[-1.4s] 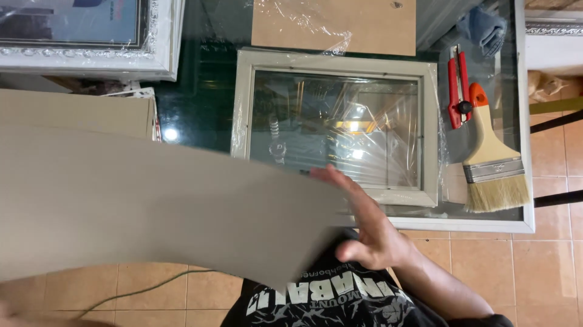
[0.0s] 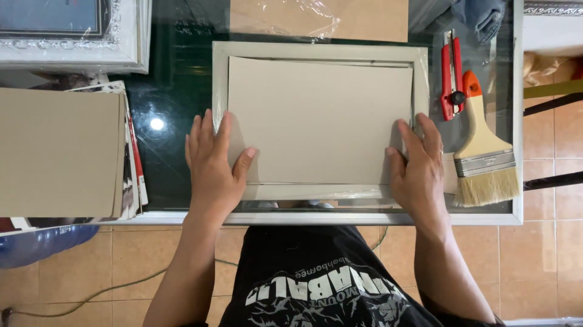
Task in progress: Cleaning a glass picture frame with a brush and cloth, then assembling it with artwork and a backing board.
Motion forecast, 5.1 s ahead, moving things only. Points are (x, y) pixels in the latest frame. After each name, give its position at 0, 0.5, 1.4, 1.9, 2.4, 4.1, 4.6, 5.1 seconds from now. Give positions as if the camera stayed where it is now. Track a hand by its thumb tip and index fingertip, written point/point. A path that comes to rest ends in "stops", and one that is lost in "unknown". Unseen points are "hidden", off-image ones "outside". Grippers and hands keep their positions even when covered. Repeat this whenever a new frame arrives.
clear plastic film: (296, 16) (296, 16) (307, 86) (313, 122) (312, 124) (324, 124) (334, 64) hidden
brown backing board with metal hangers: (319, 19) (319, 19) (319, 19) (319, 19) (319, 19) outside (321, 134) (324, 115)
right hand: (391, 151)/(402, 124) (384, 142)/(408, 113) (383, 140)/(410, 113) (394, 156)/(391, 116) (361, 202)/(374, 155) (316, 205)/(323, 162) (326, 198)/(327, 191) (320, 195)/(323, 177)

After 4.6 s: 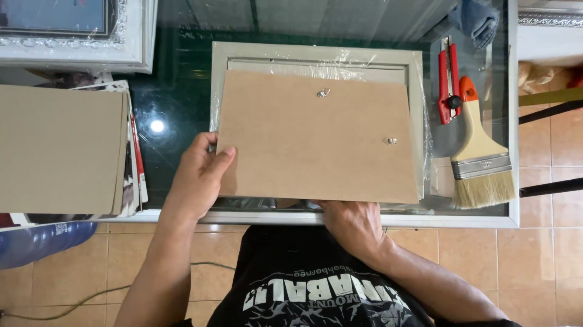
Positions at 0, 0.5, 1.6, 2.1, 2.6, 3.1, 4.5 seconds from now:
brown backing board with metal hangers: (316, 137) (320, 119) (313, 122) (315, 116) stops
left hand: (232, 148)/(230, 140) (304, 187)/(310, 150) (292, 181)/(267, 138) (257, 67)/(263, 53) (266, 62)/(272, 52) (223, 109)/(214, 110) (245, 171)/(240, 170)
right hand: (321, 201)/(322, 194) (315, 197)/(318, 179) (370, 183)/(382, 151) (377, 77)/(376, 63) (371, 65)/(373, 58) (400, 117)/(414, 125) (378, 168)/(382, 161)

